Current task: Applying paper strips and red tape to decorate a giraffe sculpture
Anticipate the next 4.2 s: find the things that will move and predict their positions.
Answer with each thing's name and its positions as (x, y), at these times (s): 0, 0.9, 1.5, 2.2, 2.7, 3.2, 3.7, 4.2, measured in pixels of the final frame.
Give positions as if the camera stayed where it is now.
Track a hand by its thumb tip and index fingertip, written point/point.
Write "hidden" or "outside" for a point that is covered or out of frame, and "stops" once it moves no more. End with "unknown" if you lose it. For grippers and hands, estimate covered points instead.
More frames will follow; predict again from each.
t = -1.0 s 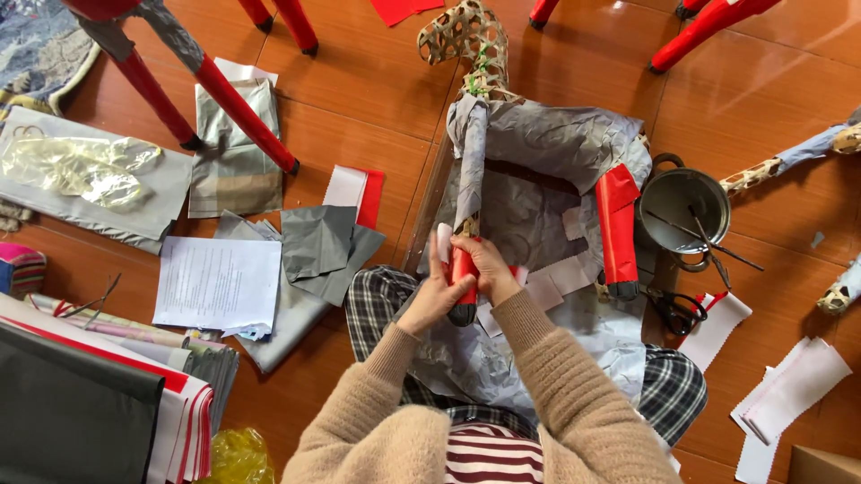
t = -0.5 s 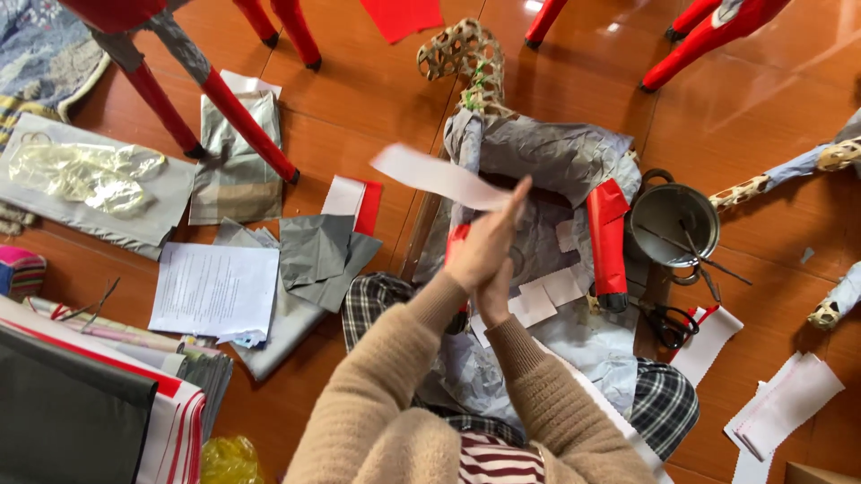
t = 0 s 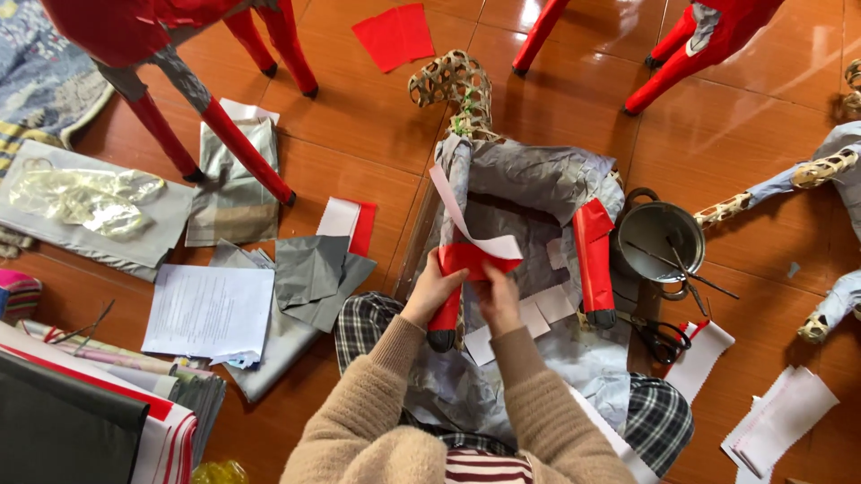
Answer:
red paper strip with white backing: (474, 251) (444, 245) (533, 200) (483, 231) (436, 198) (495, 164) (477, 199) (450, 204)
left hand: (475, 270)/(447, 246) (474, 275)/(444, 247) (512, 243)/(502, 188) (468, 254)/(446, 234) (480, 252)/(437, 220) (490, 198)/(492, 155) (478, 221)/(458, 223) (465, 232)/(449, 227)
right hand: (486, 259)/(485, 266) (456, 238)/(451, 252) (461, 251)/(474, 246) (465, 229)/(457, 237) (455, 207)/(447, 229) (456, 230)/(470, 222) (471, 219)/(468, 227) (447, 217)/(459, 225)

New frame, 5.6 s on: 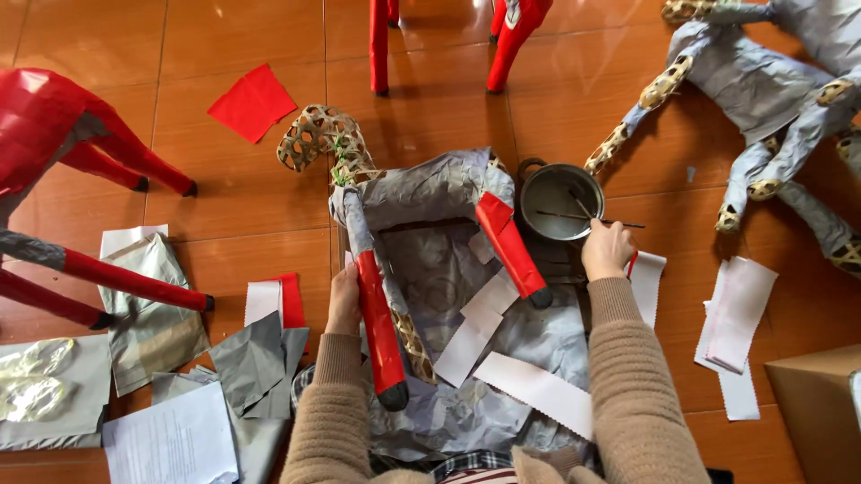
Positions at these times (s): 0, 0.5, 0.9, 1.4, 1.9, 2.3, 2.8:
red paper strip with white backing: (366, 266) (366, 266) (366, 266) (366, 266) (366, 266) (362, 247) (347, 256)
thin glue brush: (584, 208) (565, 216) (549, 221) (378, 263) (491, 227) (564, 203) (546, 228)
paper-covered woven giraffe sculpture: (424, 192) (416, 190) (419, 186) (437, 178) (434, 178) (425, 181) (420, 186)
left hand: (354, 260)/(366, 270) (349, 255)/(359, 267) (339, 238)/(364, 233) (353, 231)/(380, 221) (349, 230)/(377, 220) (401, 251)/(364, 230) (378, 240)/(347, 220)
right hand: (592, 232)/(588, 226) (539, 270)/(543, 254) (555, 235)/(550, 222) (423, 284)/(405, 268) (424, 274)/(407, 249) (576, 231)/(574, 226) (487, 268)/(485, 251)

